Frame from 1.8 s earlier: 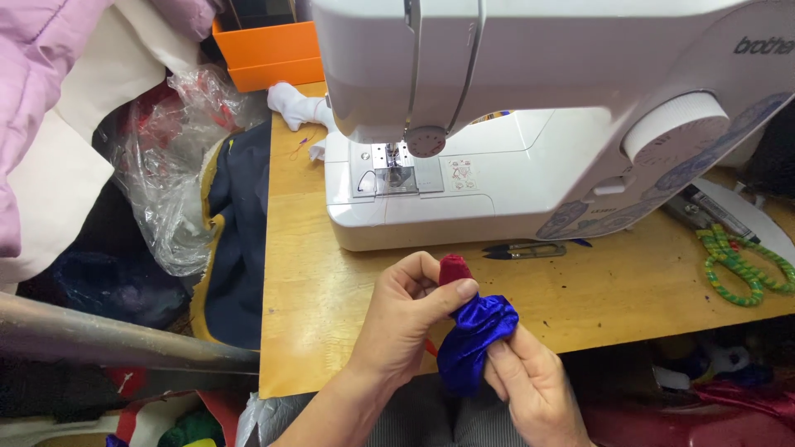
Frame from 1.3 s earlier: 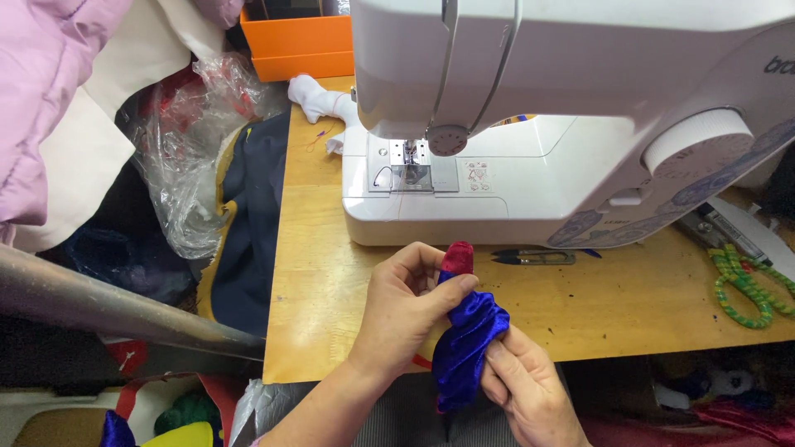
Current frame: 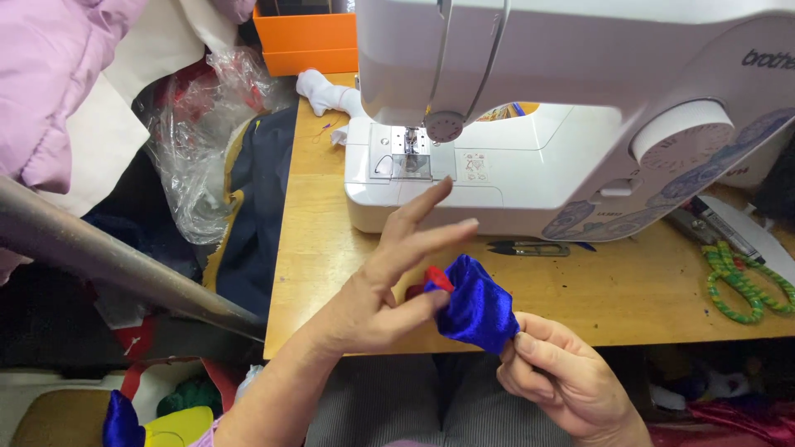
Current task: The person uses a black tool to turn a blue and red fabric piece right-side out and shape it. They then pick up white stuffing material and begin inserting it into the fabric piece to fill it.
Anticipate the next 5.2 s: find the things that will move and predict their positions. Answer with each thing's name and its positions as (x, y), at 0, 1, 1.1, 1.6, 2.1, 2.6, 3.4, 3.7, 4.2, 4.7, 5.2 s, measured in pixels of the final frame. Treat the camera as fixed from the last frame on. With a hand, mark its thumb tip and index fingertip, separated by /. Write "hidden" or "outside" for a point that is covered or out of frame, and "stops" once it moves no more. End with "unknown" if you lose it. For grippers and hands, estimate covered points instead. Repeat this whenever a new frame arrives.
blue and red velvet fabric piece: (475, 305) (467, 328) (459, 329) (463, 327) (476, 334) (470, 330) (480, 321) (481, 319) (488, 316) (475, 302) (473, 309)
black tweezers: hidden hidden (505, 345) (519, 326) (518, 343) (518, 344) (519, 331) (512, 325) (512, 328) (510, 311) (600, 306)
left hand: (443, 290)/(471, 229) (491, 295)/(479, 299) (485, 297)/(471, 299) (456, 305)/(469, 276) (493, 321)/(484, 308) (496, 311)/(494, 278) (492, 292)/(484, 295) (490, 291)/(473, 298) (485, 298)/(471, 301) (462, 270)/(451, 276) (470, 277)/(461, 280)
right hand: (519, 340)/(511, 360) (522, 351)/(496, 351) (525, 354)/(495, 351) (535, 337)/(500, 332) (522, 363)/(504, 351) (526, 368)/(505, 348) (524, 357)/(499, 336) (515, 345)/(494, 333) (514, 348)/(492, 336) (520, 343)/(497, 334) (557, 321)/(555, 314)

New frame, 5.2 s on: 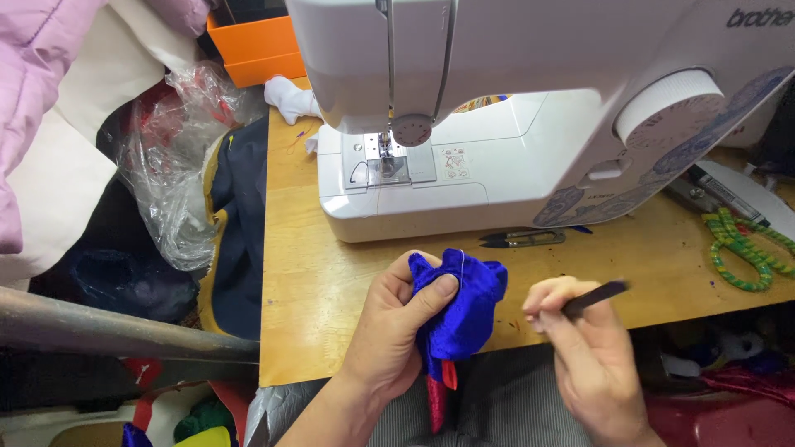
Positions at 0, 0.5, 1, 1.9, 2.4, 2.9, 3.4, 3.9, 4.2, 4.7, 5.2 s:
blue and red velvet fabric piece: (460, 313) (478, 322) (455, 301) (446, 292) (469, 286) (441, 295) (430, 311) (475, 339) (479, 391) (455, 326) (415, 310)
black tweezers: (589, 298) (559, 262) (506, 265) (598, 243) stops
left hand: (453, 281)/(445, 284) (446, 314)/(455, 292) (409, 306)/(417, 269) (402, 419)/(392, 337) (473, 371)/(485, 299) (398, 390)/(428, 306) (407, 345)/(411, 337) (466, 367)/(474, 345) (431, 359)/(476, 291) (366, 329)/(367, 330) (347, 282)/(329, 264)
right hand: (549, 315)/(545, 309) (519, 319)/(530, 290) (501, 279)/(515, 263) (528, 319)/(534, 303) (527, 339)/(535, 319) (490, 378)/(458, 286) (512, 334)/(506, 319) (486, 348)/(482, 331) (488, 366)/(463, 373) (537, 317)/(505, 291) (476, 325)/(465, 309)

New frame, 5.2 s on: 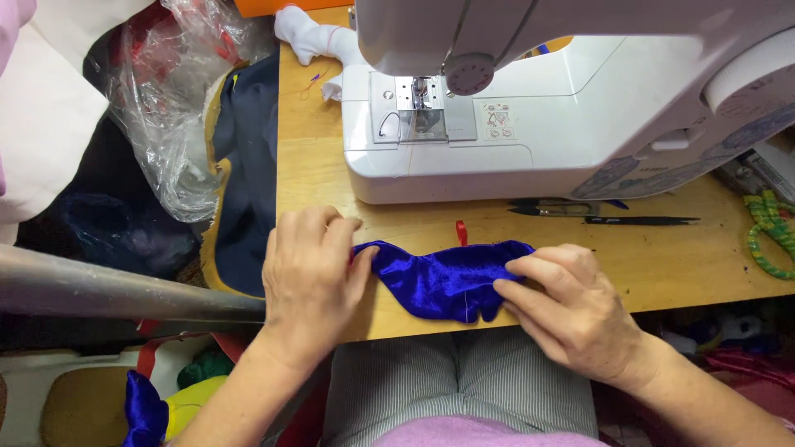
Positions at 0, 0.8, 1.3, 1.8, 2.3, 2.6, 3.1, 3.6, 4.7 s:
blue and red velvet fabric piece: (445, 281) (464, 269) (470, 281) (470, 277) (473, 280) (474, 280) (468, 280) (469, 279) (464, 275)
left hand: (372, 246)/(354, 226) (451, 343)/(450, 306) (467, 325)/(451, 321) (471, 321)/(469, 315) (473, 306)/(468, 307) (461, 309)/(457, 310) (469, 306)/(463, 307) (468, 322)/(460, 321) (458, 312)/(463, 304)
right hand: (510, 300)/(500, 283) (482, 328)/(489, 309) (483, 337)/(492, 316) (481, 316)/(477, 315) (476, 317)/(478, 314) (471, 319)/(476, 315) (472, 314)/(476, 313) stops

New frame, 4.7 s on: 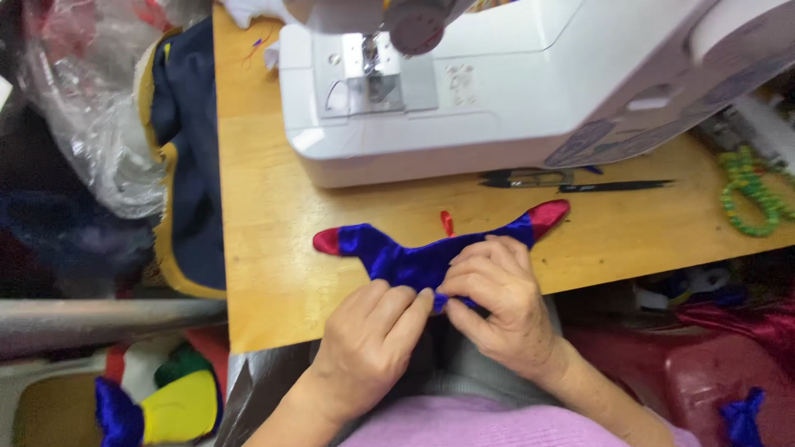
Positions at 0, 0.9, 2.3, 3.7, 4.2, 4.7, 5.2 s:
blue and red velvet fabric piece: (429, 261) (431, 245) (431, 256) (432, 259) (434, 260) (428, 267) (416, 248)
metal thread snips: (528, 178) (516, 178) (531, 206) (417, 318) (420, 315) (615, 220) (643, 202)
left hand: (423, 302)/(428, 292) (437, 304)/(428, 310) (411, 327)/(409, 330) (409, 332)/(409, 326) (405, 332)/(414, 319) (324, 403)/(300, 410) (485, 312)/(498, 267)
right hand: (444, 298)/(443, 296) (535, 196)/(527, 174) (553, 206)/(555, 205) (421, 323)/(428, 304) (428, 316)/(433, 306) (603, 213)/(617, 209) (542, 262)/(538, 245)

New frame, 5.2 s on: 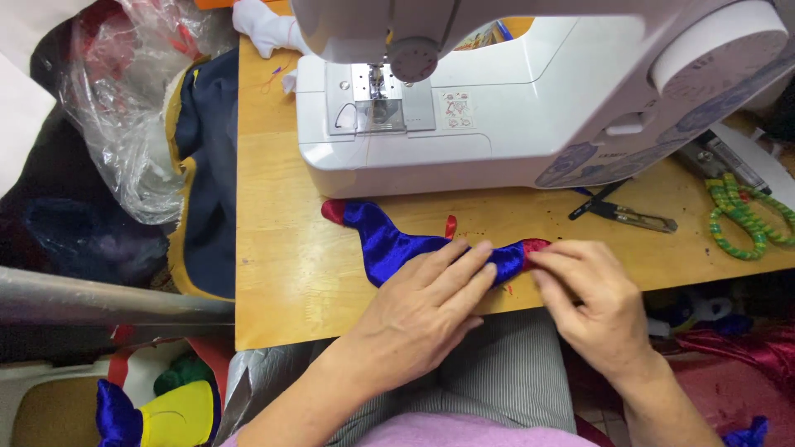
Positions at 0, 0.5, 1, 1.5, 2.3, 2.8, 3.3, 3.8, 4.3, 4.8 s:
blue and red velvet fabric piece: (416, 252) (424, 262) (423, 261) (419, 260) (431, 275) (415, 275) (402, 283) (395, 289) (415, 276) (432, 266)
left hand: (479, 315)/(491, 270) (472, 379)/(490, 278) (466, 384)/(487, 281) (472, 380)/(488, 274) (425, 338)/(416, 308) (427, 343)/(414, 315) (343, 314)/(322, 271) (339, 309)/(325, 277) (425, 315)/(419, 319) (429, 302)/(434, 298)
right hand: (536, 272)/(531, 255) (542, 288)/(535, 265) (535, 251)/(547, 243) (562, 232)/(563, 225) (515, 315)/(509, 266) (431, 357)/(432, 311) (414, 354)/(398, 279) (434, 343)/(427, 294) (451, 313)/(452, 311) (453, 303)/(448, 299)

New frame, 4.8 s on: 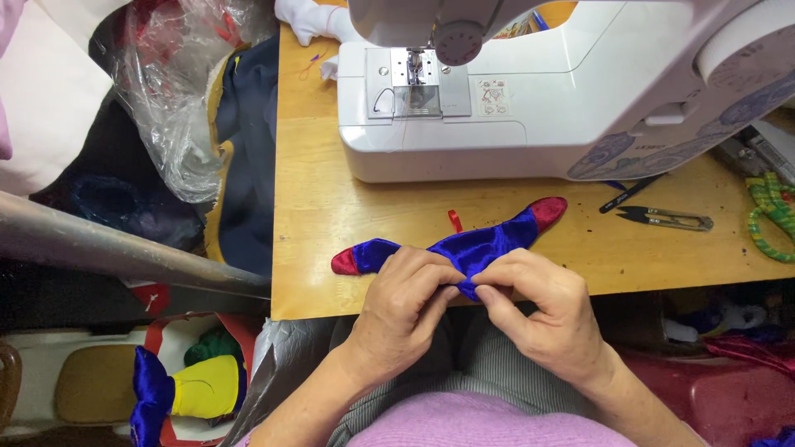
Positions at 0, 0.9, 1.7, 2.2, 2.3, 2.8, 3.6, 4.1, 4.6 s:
blue and red velvet fabric piece: (462, 251) (455, 242) (462, 238) (460, 231) (457, 231) (455, 232) (461, 233) (457, 243) (460, 240)
left hand: (457, 286)/(462, 282) (456, 272)/(454, 280) (451, 282)/(449, 282) (455, 278)/(445, 266) (464, 270)/(459, 269) (446, 273)/(442, 278) (451, 280)/(447, 283) (450, 269)/(448, 276) (451, 280)/(444, 282)
right hand: (480, 288)/(475, 284) (470, 277)/(468, 282) (473, 277)/(473, 267) (481, 261)/(480, 268) (474, 264)/(474, 272) (470, 265)/(472, 271) (481, 265)/(471, 262) (477, 271)/(480, 255) (470, 268)/(470, 270)

